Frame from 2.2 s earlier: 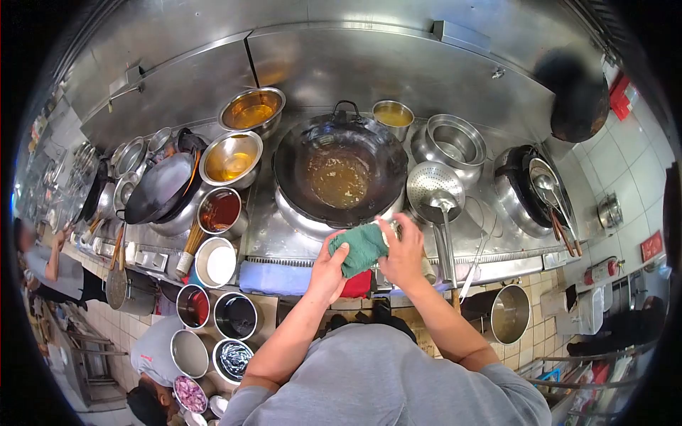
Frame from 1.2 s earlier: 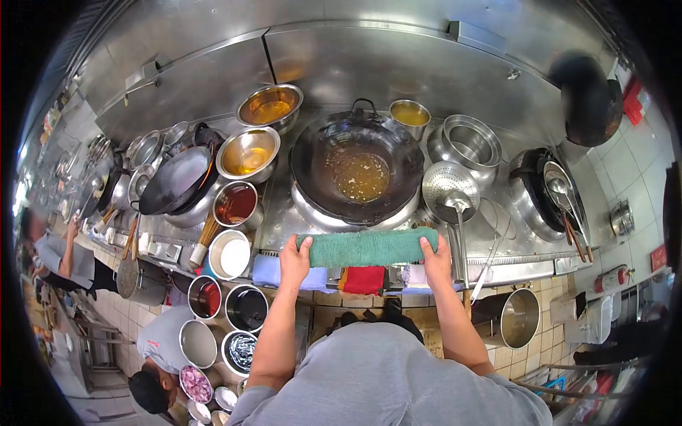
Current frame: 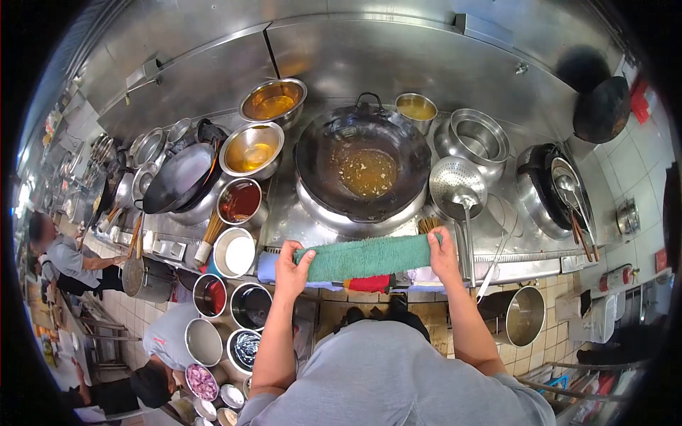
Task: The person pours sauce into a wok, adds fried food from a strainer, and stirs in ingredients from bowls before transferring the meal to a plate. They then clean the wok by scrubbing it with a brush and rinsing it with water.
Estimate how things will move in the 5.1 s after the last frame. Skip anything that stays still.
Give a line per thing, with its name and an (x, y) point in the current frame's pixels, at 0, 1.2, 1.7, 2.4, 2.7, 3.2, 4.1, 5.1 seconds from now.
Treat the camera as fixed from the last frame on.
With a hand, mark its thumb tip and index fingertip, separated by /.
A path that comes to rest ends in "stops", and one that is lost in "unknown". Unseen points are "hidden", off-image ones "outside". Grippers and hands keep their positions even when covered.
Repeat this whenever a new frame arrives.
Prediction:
green cloth: (365, 257) (367, 245) (361, 232) (346, 246) (352, 250) (354, 255) (338, 253) (343, 267)
left hand: (314, 252)/(302, 249) (379, 250)/(364, 234) (344, 225)/(337, 207) (338, 250)/(327, 239) (349, 251)/(343, 240) (345, 257)/(340, 243) (316, 244)/(347, 228) (350, 254)/(354, 259)
right hand: (431, 234)/(432, 234) (386, 241)/(378, 224) (391, 236)/(377, 226) (359, 252)/(363, 242) (361, 259)/(356, 250) (365, 258)/(363, 250) (608, 213)/(570, 142) (477, 235)/(457, 214)

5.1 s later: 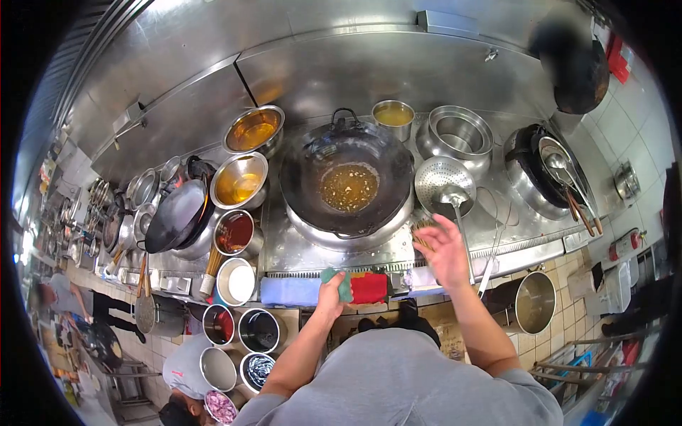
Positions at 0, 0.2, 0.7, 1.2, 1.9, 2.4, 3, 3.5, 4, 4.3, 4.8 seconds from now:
green cloth: (338, 283) (342, 258) (348, 237) (343, 239) (347, 245) (306, 236) (270, 219) (289, 267) (365, 250) (356, 238) (336, 272)
black two-handled wok: (346, 179) (346, 179) (349, 172) (350, 174) (352, 181) (342, 177) (330, 161) (316, 197) (351, 179) (354, 170) (347, 181)
steel ladle with wooden grip: (461, 228) (461, 228) (461, 228) (461, 228) (461, 228) (461, 228) (462, 232) (463, 229) (481, 194) (480, 143) (470, 142)
left hand: (342, 270)/(347, 274) (331, 240)/(348, 250) (346, 225)/(349, 229) (344, 220)/(345, 228) (346, 234)/(347, 237) (311, 231)/(309, 231) (278, 226)/(270, 213) (295, 262)/(293, 261) (364, 241)/(367, 244) (354, 227)/(359, 231) (305, 258)/(352, 254)
right hand: (457, 236)/(437, 218) (473, 256)/(454, 248) (469, 264)/(454, 264) (452, 269)/(442, 271) (459, 284)/(450, 285) (475, 281)/(466, 281) (482, 274)/(479, 273) (473, 282)/(479, 271) (479, 258)/(478, 250) (492, 198)/(496, 192) (484, 141)/(487, 144)

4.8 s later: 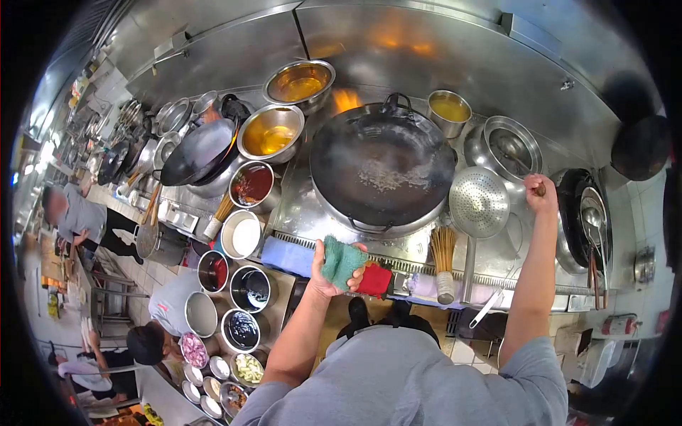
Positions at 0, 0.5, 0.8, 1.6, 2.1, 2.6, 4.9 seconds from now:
green cloth: (342, 263) (380, 271) (369, 276) stops
steel ladle with wooden grip: (519, 166) (508, 162) (471, 208) (411, 199) (522, 165) (532, 167) hidden
bamboo wok brush: (443, 262) (443, 262) (443, 262) (443, 262) (443, 262) (443, 262) (474, 189)
left hand: (314, 239)/(364, 249) (376, 284)/(375, 258) (383, 274)/(382, 254) (379, 229)/(375, 228) (378, 231)/(377, 227) (378, 230)/(379, 226) (346, 176)/(346, 176)
right hand: (535, 173)/(537, 177) (537, 197)/(521, 191) (505, 262)/(487, 254) (418, 262)/(419, 251) (511, 190)/(514, 184) (547, 179)/(548, 184) (471, 240)/(480, 221)

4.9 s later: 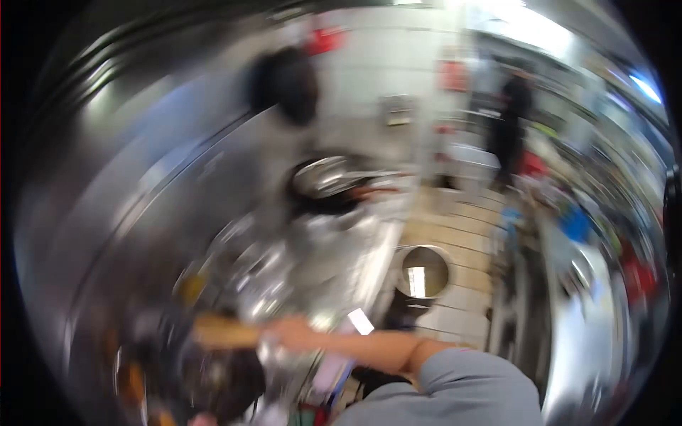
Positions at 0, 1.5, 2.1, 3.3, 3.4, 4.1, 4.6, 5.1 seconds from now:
steel ladle with wooden grip: hidden (225, 411) (238, 366) (293, 340) stops
bamboo wok brush: (232, 334) (126, 322) (269, 259) (180, 385) (173, 382) (207, 415) (211, 375) (203, 343)
left hand: (202, 417)/(202, 417) outside (278, 421)/(272, 413) (257, 407)/(256, 411) stops
right hand: (277, 347)/(262, 334) (176, 321)/(149, 299) (304, 288)/(294, 259) (201, 379)/(192, 371) (195, 383)/(187, 375) (219, 404)/(208, 400) (220, 361)/(213, 357) (220, 340)/(218, 336)

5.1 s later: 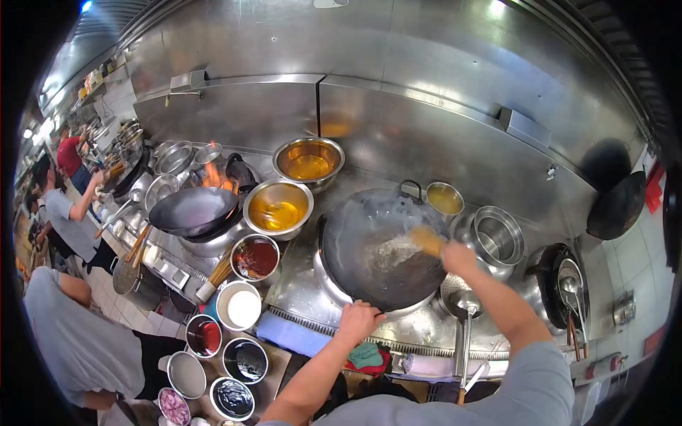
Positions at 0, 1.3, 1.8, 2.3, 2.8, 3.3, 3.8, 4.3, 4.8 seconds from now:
black two-handled wok: (385, 250) (382, 246) (380, 250) (383, 251) (388, 253) (389, 256) (402, 253) (422, 255) (372, 272)
bamboo wok brush: (430, 243) (351, 273) (366, 258) (365, 266) (365, 247) (470, 228) (407, 314) (397, 314) (484, 305)
left hand: (384, 317)/(375, 315) (377, 318)/(370, 313) (378, 317)/(370, 313) (379, 317)/(370, 316) (373, 309)/(364, 304) (350, 290)/(347, 300) (364, 289)/(357, 300) (376, 303)/(371, 309) (312, 317)/(307, 326)
right hand: (440, 260)/(441, 255) (375, 298)/(375, 284) (382, 277)/(384, 272) (383, 285)/(385, 279) (381, 263)/(380, 259) (479, 250)/(484, 241) (433, 341)/(433, 323) (413, 347)/(417, 333) (482, 334)/(490, 324)

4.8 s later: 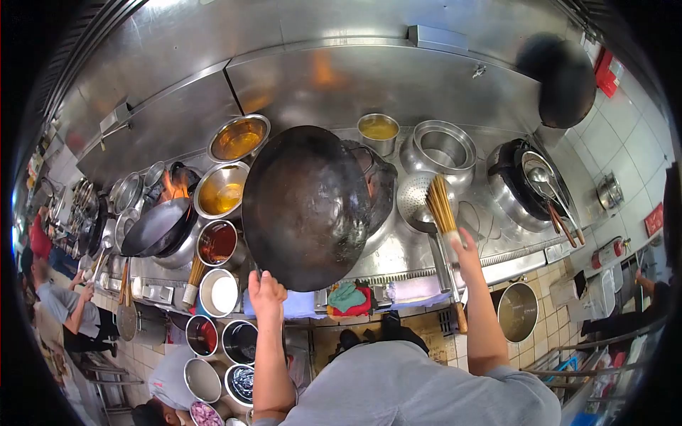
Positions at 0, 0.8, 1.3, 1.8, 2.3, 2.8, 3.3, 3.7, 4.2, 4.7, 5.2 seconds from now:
black two-handled wok: (306, 208) (310, 201) (317, 211) (324, 196) (267, 237) (267, 237) (267, 237) (309, 203) (324, 193) (324, 184) (324, 186)
bamboo wok brush: (442, 211) (354, 202) (425, 248) (403, 264) (404, 270) (404, 270) (404, 270) (408, 258) (405, 203) (334, 175) (316, 208)
left hand: (266, 270)/(264, 279) (249, 249)/(247, 258) (313, 266)/(315, 276) (336, 240)/(342, 242) outside/(162, 421) unknown
right hand: (451, 239)/(458, 228) (377, 240)/(383, 213) (446, 273)/(444, 255) (416, 282)/(414, 271) (415, 266)/(416, 253) (394, 270)/(393, 257) (399, 271)/(399, 259) (412, 283)/(413, 257) (424, 246)/(427, 218) (348, 195)/(350, 187) (346, 215)/(343, 208)

